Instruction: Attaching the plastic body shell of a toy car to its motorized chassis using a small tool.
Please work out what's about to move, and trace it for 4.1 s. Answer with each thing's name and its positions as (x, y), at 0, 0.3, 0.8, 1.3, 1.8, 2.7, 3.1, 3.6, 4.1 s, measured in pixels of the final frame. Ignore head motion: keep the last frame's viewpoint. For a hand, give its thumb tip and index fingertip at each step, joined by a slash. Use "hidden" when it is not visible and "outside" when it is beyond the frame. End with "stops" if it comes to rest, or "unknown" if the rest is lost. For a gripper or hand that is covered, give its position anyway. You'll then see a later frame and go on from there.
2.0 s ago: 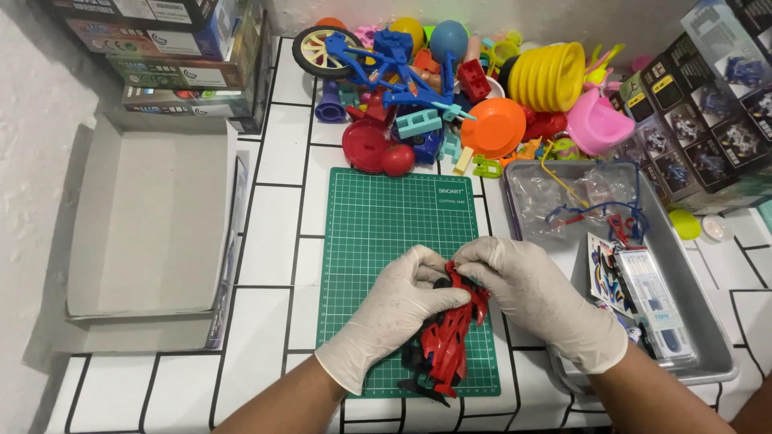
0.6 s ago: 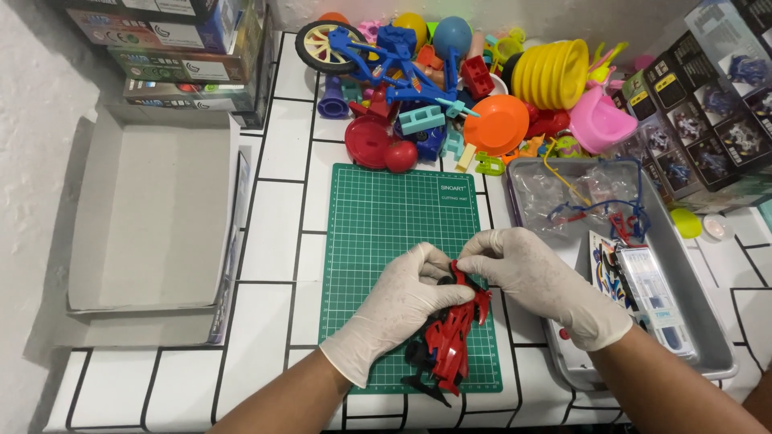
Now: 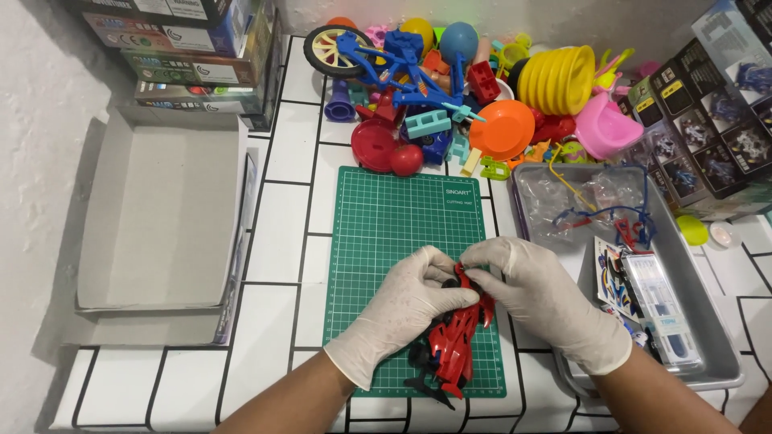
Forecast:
small blue screwdriver: hidden hidden hidden hidden hidden (566, 305) (565, 300) (572, 305) (515, 293)
left hand: (482, 297)/(459, 271) (483, 297)/(460, 272) (482, 299)/(460, 272) (480, 298)/(460, 275) (478, 298)/(458, 279) (476, 293)/(459, 273) (465, 278)/(462, 274) (474, 291)/(465, 278) (479, 292)/(466, 278)
right hand: (466, 274)/(458, 264) (466, 273)/(456, 268) (464, 275)/(461, 272) (464, 274)/(464, 271) (476, 271)/(480, 278) (558, 267)/(553, 249) (556, 305)/(564, 294) (564, 314)/(554, 280) (518, 306)/(500, 281)

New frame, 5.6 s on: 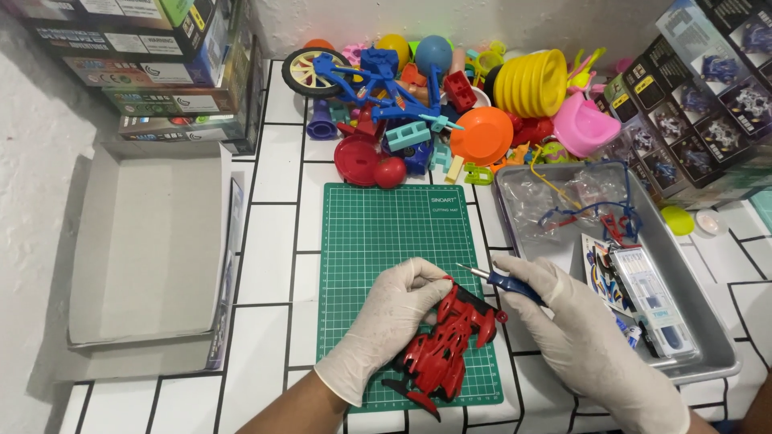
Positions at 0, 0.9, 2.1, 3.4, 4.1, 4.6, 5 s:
small blue screwdriver: (508, 283) (475, 274) (489, 304) (455, 280) (459, 282) (468, 273) (470, 267)
right hand: (510, 299)/(495, 261) (459, 282)/(460, 293) (491, 321)/(486, 291) (457, 282)/(479, 277) (459, 287)/(477, 280) (449, 286)/(487, 277) (464, 279)/(469, 261)

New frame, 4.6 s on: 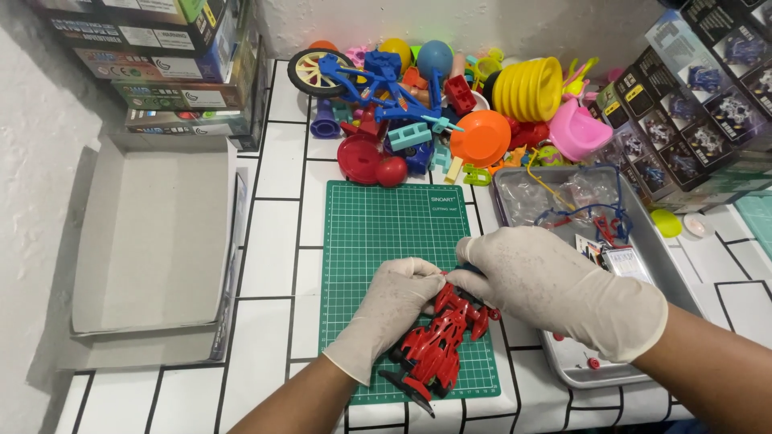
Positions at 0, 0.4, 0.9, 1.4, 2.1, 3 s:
left hand: (442, 283)/(442, 293) (447, 283)/(450, 283) (446, 285)/(451, 283) (443, 288)/(449, 283) (440, 287)/(447, 280) (446, 284)/(448, 277)
right hand: (450, 281)/(486, 272) (464, 273)/(468, 256) (459, 276)/(478, 273) (461, 277)/(464, 267) (453, 274)/(465, 271) (465, 271)/(481, 271)

